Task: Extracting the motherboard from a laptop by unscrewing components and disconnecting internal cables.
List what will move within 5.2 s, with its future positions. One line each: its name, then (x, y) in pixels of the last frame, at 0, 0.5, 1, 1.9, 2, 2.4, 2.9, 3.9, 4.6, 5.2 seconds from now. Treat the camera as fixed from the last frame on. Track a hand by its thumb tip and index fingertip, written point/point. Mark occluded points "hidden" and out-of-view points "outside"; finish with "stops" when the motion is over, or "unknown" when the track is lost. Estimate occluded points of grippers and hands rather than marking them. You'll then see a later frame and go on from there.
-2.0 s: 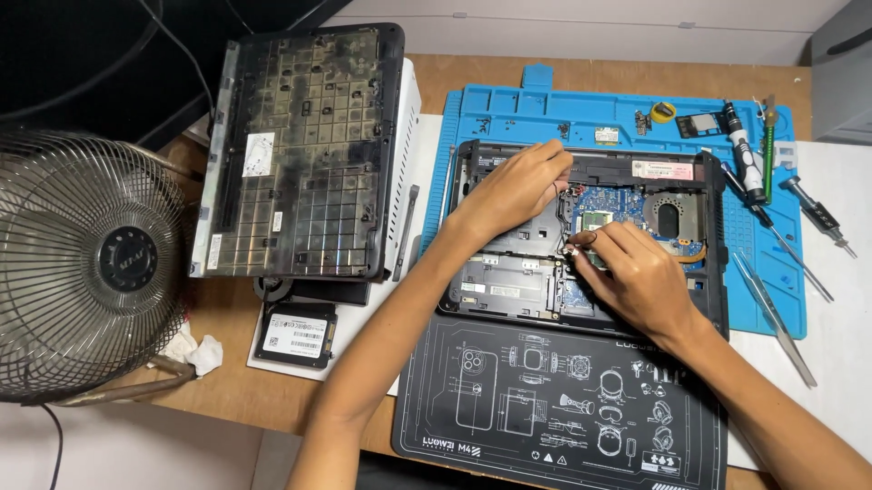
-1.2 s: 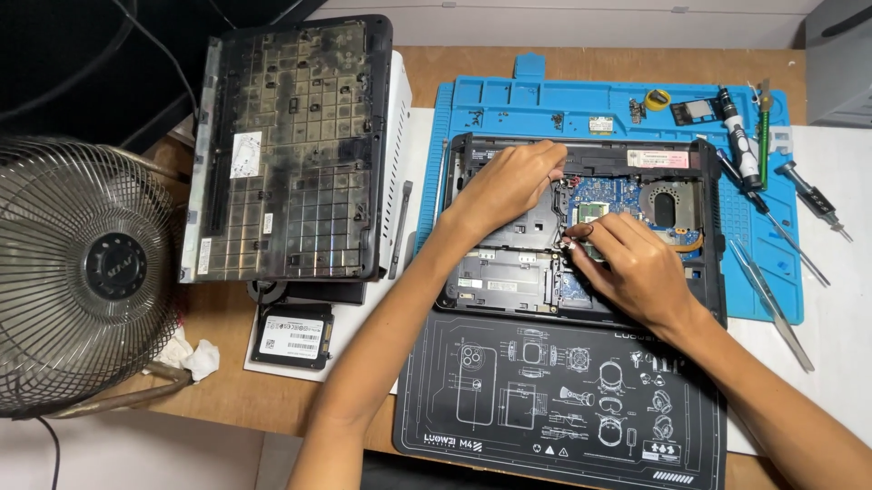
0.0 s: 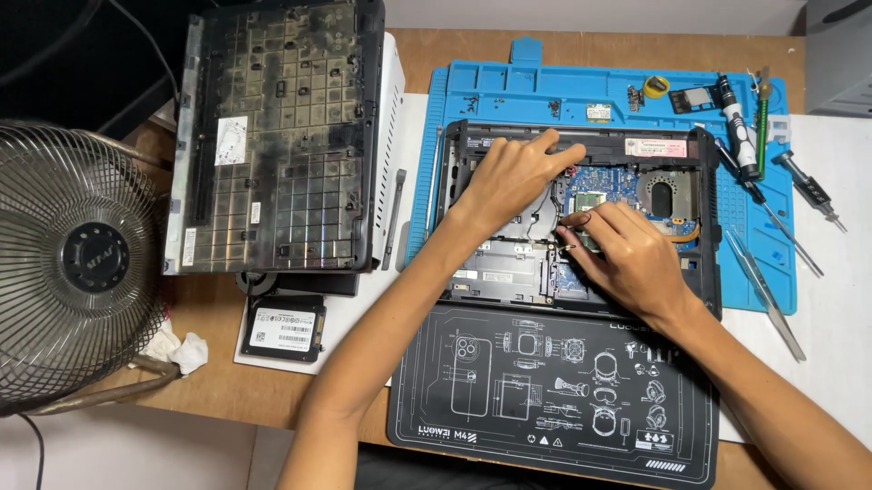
thin black antenna wire: (553, 204) (533, 175) (552, 207) (547, 193) (546, 191) (554, 161) (556, 160) (549, 190) (552, 204) (554, 188)
left hand: (552, 151)/(585, 145) (557, 160)/(563, 148) (554, 228)/(564, 215) (554, 184)/(555, 184) (551, 178)/(554, 179) (549, 169)/(562, 165) (548, 168)/(561, 158) (561, 183)/(567, 177) (560, 230)/(562, 221) (567, 211)/(557, 203)
right hand: (566, 231)/(568, 226) (568, 230)/(571, 226) (566, 231)/(574, 230) (567, 229)/(571, 227) (567, 229)/(571, 227) (568, 229)/(572, 226) (569, 229)/(571, 228) (569, 232)/(570, 235) (577, 228)/(575, 232) (585, 223)/(591, 203)

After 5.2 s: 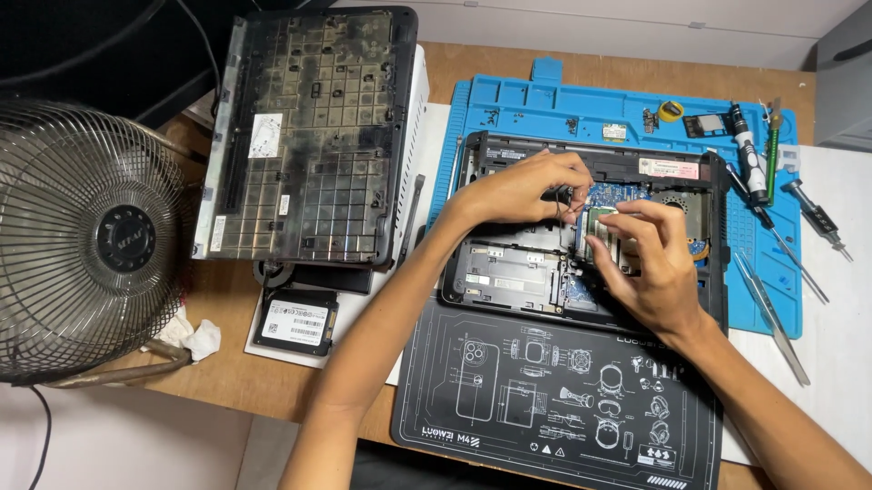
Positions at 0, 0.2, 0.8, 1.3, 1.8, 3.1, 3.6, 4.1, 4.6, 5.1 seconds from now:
thin black antenna wire: (570, 201) (568, 201) (568, 179) (577, 174) (561, 177) (561, 168) (558, 168) stops
left hand: (581, 224)/(571, 216) (579, 227)/(573, 218) (575, 212)/(573, 201) (570, 200)/(568, 192) (570, 189)/(575, 177) (573, 183)/(565, 178) stops
right hand: (598, 236)/(606, 217) (597, 239)/(611, 219) (595, 239)/(603, 223) (594, 239)/(601, 224) (594, 238)/(597, 226) (594, 230)/(593, 228) (587, 194)/(594, 194) (585, 188)/(595, 194) (585, 183)/(594, 191) (590, 153)/(598, 165)

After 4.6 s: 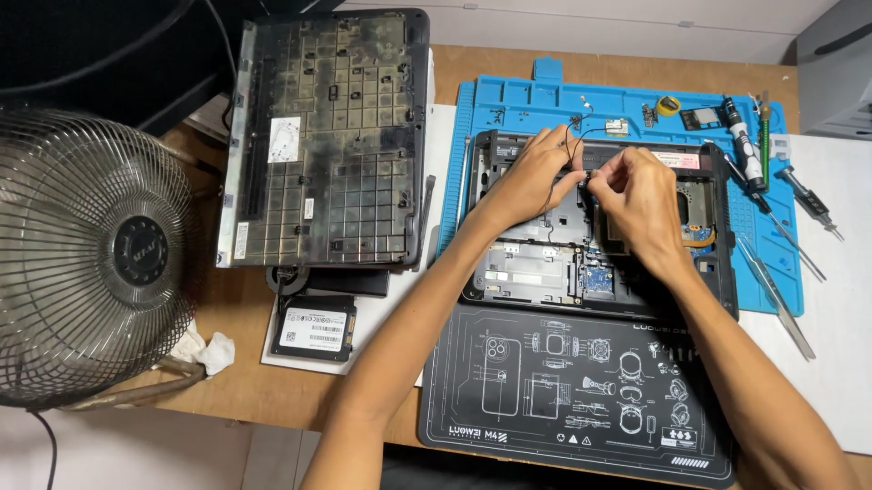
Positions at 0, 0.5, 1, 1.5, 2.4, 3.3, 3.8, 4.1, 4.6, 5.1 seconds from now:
thin black antenna wire: (568, 158) (566, 160) (572, 156) (574, 156) (595, 158) (599, 162) (603, 160) (612, 160) (639, 185) (639, 186)
left hand: (584, 174)/(570, 176) (583, 178)/(572, 175) (588, 177)/(576, 172) (587, 177)/(574, 172) (586, 185)/(571, 177) (584, 186)/(569, 180) (591, 185)/(572, 179) (594, 187)/(574, 180) (595, 189)/(586, 184) (594, 188)/(588, 184)
right hand: (595, 177)/(604, 185) (602, 148)/(611, 158) (595, 190)/(615, 190) (603, 183)/(608, 181) (618, 170)/(616, 164) (608, 182)/(614, 178) (612, 165)/(616, 162) stops

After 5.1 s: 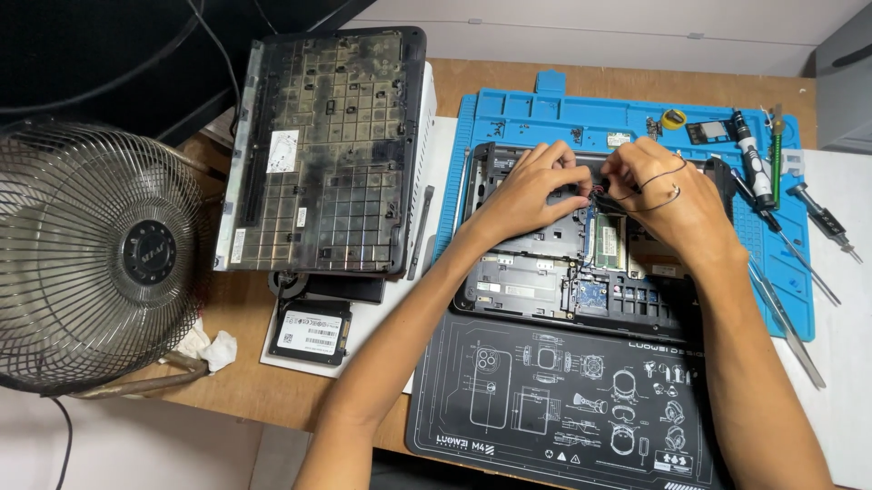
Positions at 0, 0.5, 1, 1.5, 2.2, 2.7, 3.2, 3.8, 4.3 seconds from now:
thin black antenna wire: (635, 201) (636, 205) (634, 205) (636, 200) (604, 213) stops
left hand: (589, 203)/(584, 198) (589, 204)/(582, 199) (588, 204)/(582, 198) (588, 203)/(582, 199) (586, 202)/(581, 199) (583, 201)/(577, 198) (571, 195)/(580, 199) (547, 157)/(566, 167) (549, 159)/(565, 172)
right hand: (613, 182)/(614, 174) (606, 202)/(614, 199) (604, 197)/(618, 194) (611, 183)/(606, 172) (657, 275)/(663, 269) unknown

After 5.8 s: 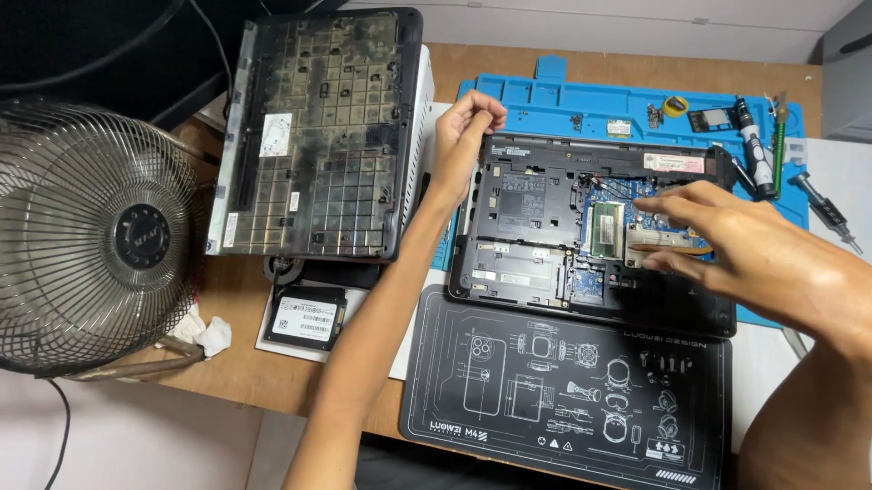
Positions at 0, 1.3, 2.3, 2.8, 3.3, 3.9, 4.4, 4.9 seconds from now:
left hand: (490, 112)/(502, 114) (497, 122)/(514, 131) (521, 129)/(531, 133) (495, 130)/(523, 121) (516, 143)/(533, 136) (609, 178)/(609, 159) (611, 216)/(622, 171) (612, 212)/(623, 171)
right hand: (656, 259)/(636, 206) (650, 280)/(639, 198) (837, 219)/(826, 159) outside/(871, 143) (820, 314)/(784, 288) (617, 349)/(619, 323) (572, 319)/(606, 269) (573, 322)/(600, 270)

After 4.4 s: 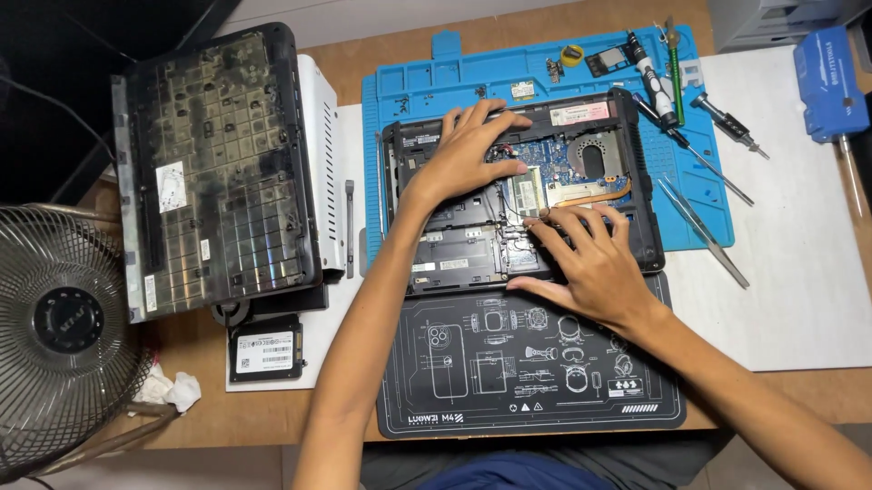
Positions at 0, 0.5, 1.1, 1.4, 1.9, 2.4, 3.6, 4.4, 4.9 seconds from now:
green RAM module: (527, 195) (527, 195) (527, 195) (524, 193) (524, 194) (559, 172) (581, 181) (576, 198) (521, 57)
left hand: (527, 171)/(527, 125) (527, 167)/(529, 124) (535, 192)/(526, 145) (532, 229)/(515, 164) (524, 229)/(529, 149) (552, 213)/(557, 129) (549, 166)/(559, 156) (480, 131)/(480, 112) (480, 131)/(475, 124)
right hand: (509, 282)/(529, 225) (512, 283)/(525, 228) (526, 268)/(531, 222) (534, 264)/(537, 226) (543, 257)/(544, 227) (542, 257)/(557, 202) (574, 238)/(610, 186) (611, 191)/(612, 187) (555, 44)/(547, 45)

